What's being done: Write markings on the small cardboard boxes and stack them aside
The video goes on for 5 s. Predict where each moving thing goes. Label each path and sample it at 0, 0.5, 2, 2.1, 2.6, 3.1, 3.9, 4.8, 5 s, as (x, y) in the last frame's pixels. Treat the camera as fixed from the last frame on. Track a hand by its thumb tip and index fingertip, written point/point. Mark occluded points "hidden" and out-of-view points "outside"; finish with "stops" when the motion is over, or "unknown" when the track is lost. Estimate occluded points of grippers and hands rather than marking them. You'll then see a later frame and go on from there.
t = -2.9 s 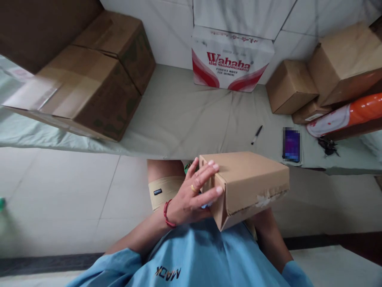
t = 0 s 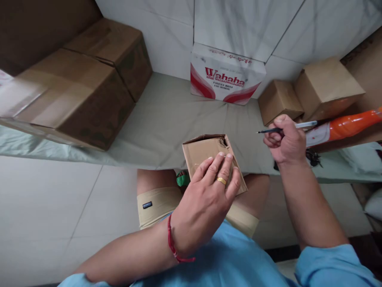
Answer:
ballpoint pen: (288, 128) (253, 131) (248, 131) (247, 131) (244, 131) (243, 130) (248, 134) (254, 137) (251, 137)
right hand: (270, 121)/(272, 129) (226, 134)/(230, 134) (227, 130)/(230, 141) (226, 130)/(229, 141) (224, 130)/(228, 142) (227, 134)/(231, 146) (233, 136)/(233, 148) (235, 133)/(235, 142) (234, 134)/(233, 143)

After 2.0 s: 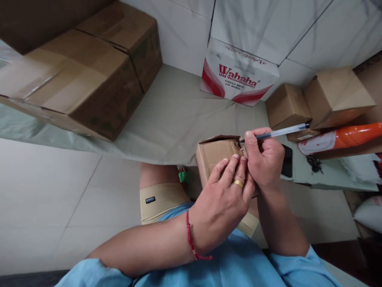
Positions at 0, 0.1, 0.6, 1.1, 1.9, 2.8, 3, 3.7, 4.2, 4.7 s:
small plain cardboard box: (219, 159) (219, 159) (219, 160) (219, 160) (219, 160) (220, 160) (219, 160) (225, 161) (182, 161) (184, 180)
ballpoint pen: (275, 133) (274, 133) (271, 133) (271, 133) (277, 136) (283, 140) (280, 139) (255, 156) (251, 147) (251, 147)
left hand: (248, 188)/(251, 169) (248, 188)/(251, 169) (248, 187)/(251, 169) (248, 188)/(252, 169) (248, 188)/(252, 169) (248, 187)/(251, 170) (249, 188)/(252, 170) (243, 195)/(250, 179) (150, 190)/(155, 159) (168, 180)/(161, 179)
right hand: (247, 130)/(246, 142) (246, 130)/(245, 141) (244, 131)/(244, 143) (246, 134)/(247, 147) (251, 137)/(249, 148) (255, 135)/(251, 143) (253, 135)/(250, 144) (255, 154)/(252, 150) (243, 157)/(239, 156) (208, 183)/(207, 173)

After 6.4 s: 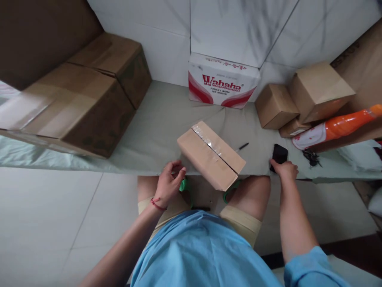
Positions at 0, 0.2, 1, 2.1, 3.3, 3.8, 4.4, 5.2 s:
small plain cardboard box: (211, 155) (213, 155) (217, 182) (212, 183) (203, 189) (211, 190) (227, 169) (281, 112)
black smartphone: (279, 157) (281, 161) (240, 192) (231, 220) (271, 156) (268, 159) stops
left hand: (187, 167)/(182, 164) (184, 155)/(180, 158) (206, 194)/(194, 163) (212, 220)/(194, 184) (198, 219)/(180, 179) (197, 196)/(199, 174) (216, 184)/(209, 175) (214, 197)/(210, 196)
right hand: (269, 160)/(282, 164) (277, 158)/(277, 163) (238, 208)/(236, 181) (231, 237)/(244, 203) (264, 162)/(277, 160) (244, 212)/(238, 176) (219, 203)/(245, 175) unknown

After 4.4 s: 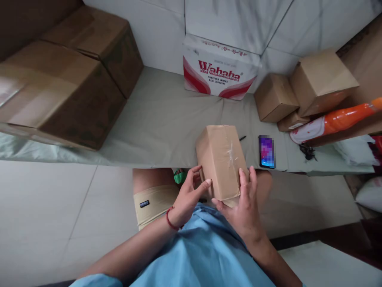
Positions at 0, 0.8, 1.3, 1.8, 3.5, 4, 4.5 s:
small plain cardboard box: (223, 163) (280, 104) (306, 78) (299, 71) (283, 70) (287, 66) (291, 63)
left hand: (211, 177)/(204, 168) (209, 190)/(206, 189) (174, 190)/(173, 192) (172, 189)/(171, 191) unknown

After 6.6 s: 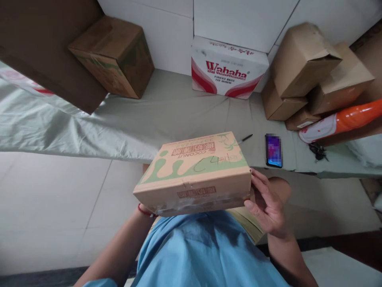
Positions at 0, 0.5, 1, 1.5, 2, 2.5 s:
green-printed coconut cardboard box: (194, 174) (203, 177) (227, 158) (226, 160) (236, 159) (227, 163)
right hand: (247, 203)/(251, 178) (240, 231)/(236, 188) (275, 180)/(272, 156) (259, 174)/(262, 159) (270, 172)/(272, 160) (278, 183)/(276, 154)

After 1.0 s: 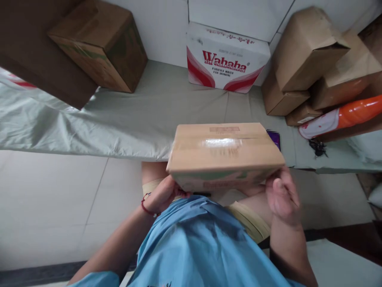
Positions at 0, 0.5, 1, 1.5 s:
green-printed coconut cardboard box: (224, 156) (223, 157) (233, 157) (224, 162)
right hand: (274, 179)/(271, 153) (257, 171)/(261, 156) (269, 169)/(270, 157) (277, 183)/(276, 151)

